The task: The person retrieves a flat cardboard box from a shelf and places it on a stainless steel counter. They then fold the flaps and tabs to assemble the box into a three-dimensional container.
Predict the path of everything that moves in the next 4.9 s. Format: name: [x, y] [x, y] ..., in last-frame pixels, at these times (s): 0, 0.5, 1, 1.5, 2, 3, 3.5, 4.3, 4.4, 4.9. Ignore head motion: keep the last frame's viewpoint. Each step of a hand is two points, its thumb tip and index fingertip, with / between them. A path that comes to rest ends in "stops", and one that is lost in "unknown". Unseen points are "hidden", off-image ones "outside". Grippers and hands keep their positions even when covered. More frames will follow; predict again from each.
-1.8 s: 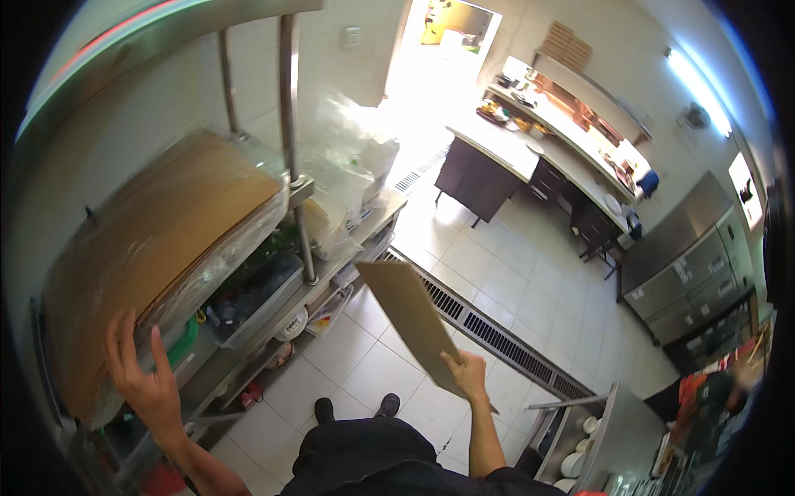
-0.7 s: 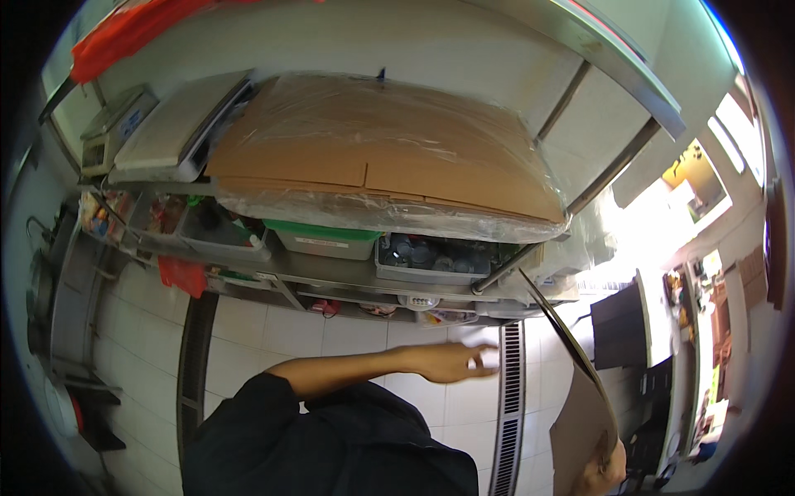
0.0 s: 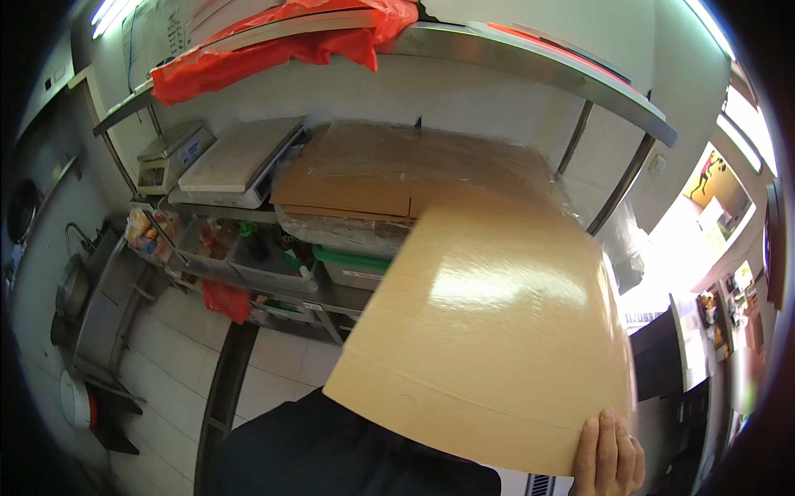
flat brown cardboard box: [491, 335] [462, 242] [454, 265] [479, 277] [405, 492] [343, 483] [423, 464] [339, 481] [324, 484] [215, 480]
left hand: [504, 306]/[534, 308] [386, 279]/[426, 265] [358, 300]/[382, 304] [421, 323]/[442, 338] [409, 468]/[412, 486] [353, 410]/[360, 403] [364, 379]/[365, 370] [398, 400]/[409, 395] [411, 420]/[425, 416] outside
right hand: [594, 444]/[595, 419] [436, 294]/[442, 272] [392, 309]/[401, 285] [406, 335]/[417, 310] outside [302, 482]/[299, 484] [382, 486]/[382, 488] [319, 484]/[318, 486] [299, 482]/[297, 483] [199, 459]/[199, 454]

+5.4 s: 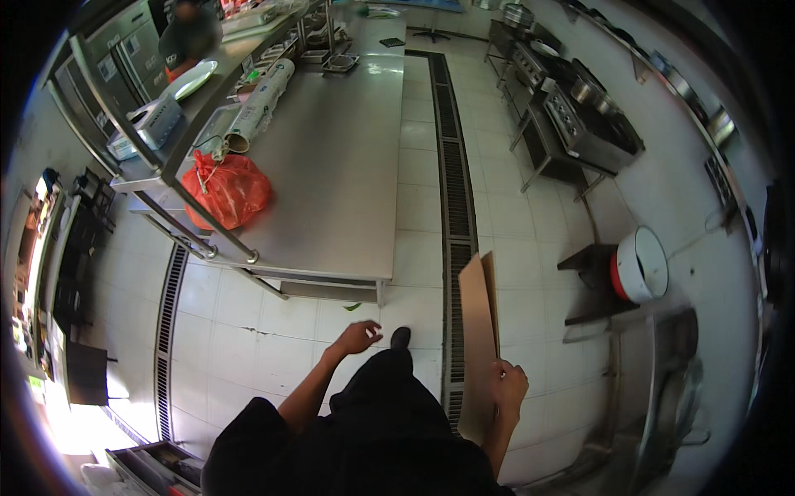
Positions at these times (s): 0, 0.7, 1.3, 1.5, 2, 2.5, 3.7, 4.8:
flat brown cardboard box: [479, 347] [501, 198] [381, 71] [362, 116] [351, 147] [354, 154] [358, 154] [351, 135]
left hand: [382, 337]/[379, 327] [300, 255]/[282, 255] [321, 303]/[322, 313] [315, 247]/[317, 248] [350, 208]/[350, 220] [359, 207]/[357, 218] [365, 203]/[365, 213] [356, 202]/[355, 209]
right hand: [498, 368]/[499, 367] [519, 201]/[522, 205] [421, 90]/[416, 88] [394, 116]/[388, 117] [382, 137]/[379, 139] [367, 119]/[359, 108] [372, 120]/[368, 111] [345, 92]/[328, 98]

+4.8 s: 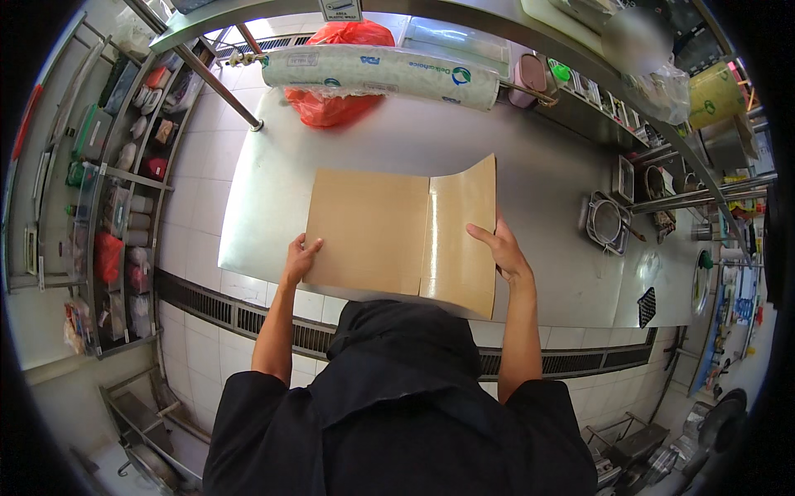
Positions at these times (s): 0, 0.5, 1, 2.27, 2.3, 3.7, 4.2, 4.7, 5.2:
flat brown cardboard box: [410, 236] [377, 231] [372, 229] [367, 231] [366, 230] [417, 227] [412, 227] [447, 231] [453, 231]
left hand: [321, 239]/[320, 236] [324, 241]/[323, 239] [325, 242]/[324, 241] [332, 245]/[321, 237] [331, 246]/[320, 237] [338, 201]/[325, 209] [328, 211]/[320, 215] [433, 240]/[429, 231] [475, 258]/[471, 245]
right hand: [469, 226]/[480, 195] [362, 208]/[396, 183] [365, 232]/[368, 206] [385, 214]/[396, 185] [384, 213]/[395, 184] [505, 251]/[511, 241] [410, 248]/[417, 225] [406, 256]/[411, 231] [481, 231]/[475, 219]

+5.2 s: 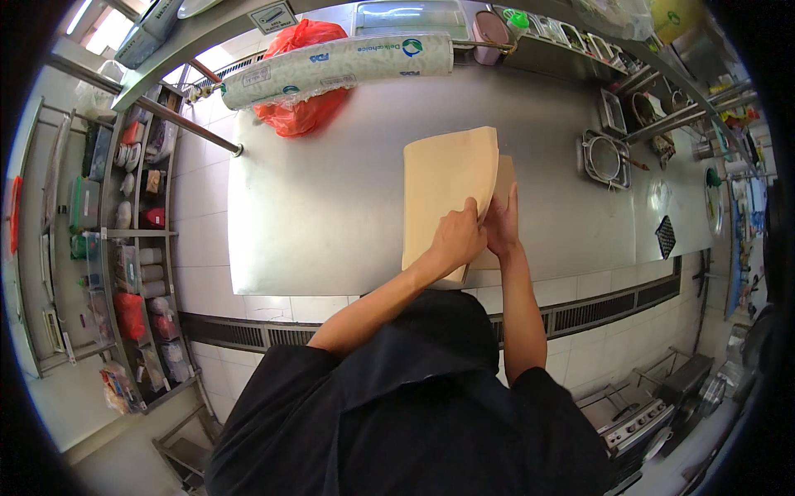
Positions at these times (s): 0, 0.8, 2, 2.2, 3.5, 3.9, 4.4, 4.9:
flat brown cardboard box: [450, 202] [448, 206] [458, 213] stops
left hand: [478, 224]/[471, 212] [435, 190]/[412, 160] [438, 208]/[430, 174] [436, 208]/[428, 175] [432, 220]/[421, 189] [434, 220]/[421, 188] [435, 200]/[423, 170] [433, 200]/[420, 169]
right hand: [477, 195]/[469, 185] [463, 190]/[460, 190] [476, 210]/[501, 198] stops

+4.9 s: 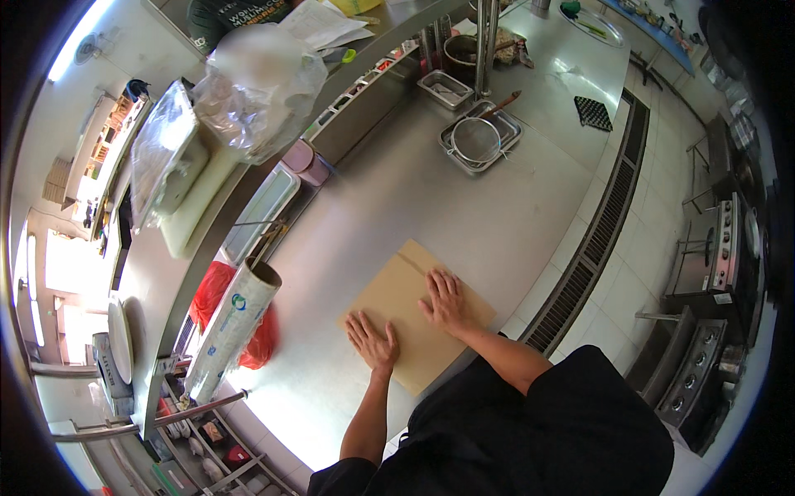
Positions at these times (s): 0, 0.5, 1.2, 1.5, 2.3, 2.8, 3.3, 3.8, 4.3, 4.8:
flat brown cardboard box: [416, 316] [414, 316] [412, 316] [411, 317] [404, 322] [392, 342] [377, 342] [379, 346] stops
left hand: [388, 324]/[359, 313] [390, 331]/[360, 318] [383, 329]/[356, 318] [396, 344]/[366, 336] [383, 339]/[361, 332] [337, 361]/[326, 347] [311, 393]/[300, 387] [309, 394]/[301, 388] [309, 394]/[299, 387] [341, 421]/[336, 417]
right hand: [422, 302]/[431, 274] [423, 309]/[431, 280] [424, 299]/[431, 271] [438, 312]/[445, 285] [413, 312]/[410, 303] [359, 405]/[343, 383] [441, 296]/[452, 259] [432, 284]/[443, 258] [433, 283]/[445, 261] [452, 285]/[459, 257]

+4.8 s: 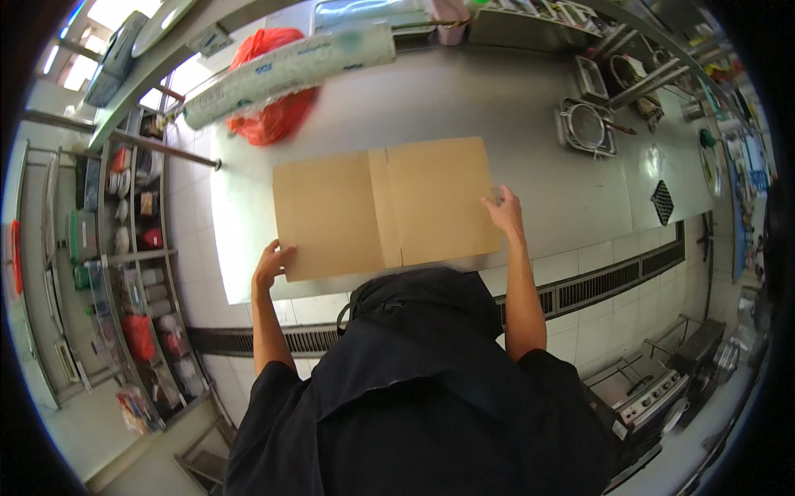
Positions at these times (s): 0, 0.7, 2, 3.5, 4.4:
left hand: [294, 247]/[288, 242] [303, 271]/[309, 269] [342, 261]/[339, 255] [346, 224]/[333, 215] [333, 277]/[324, 267]
right hand: [482, 203]/[502, 189] [354, 274]/[334, 253] [367, 255]/[374, 245] [353, 229]/[350, 217] [347, 233]/[365, 237]

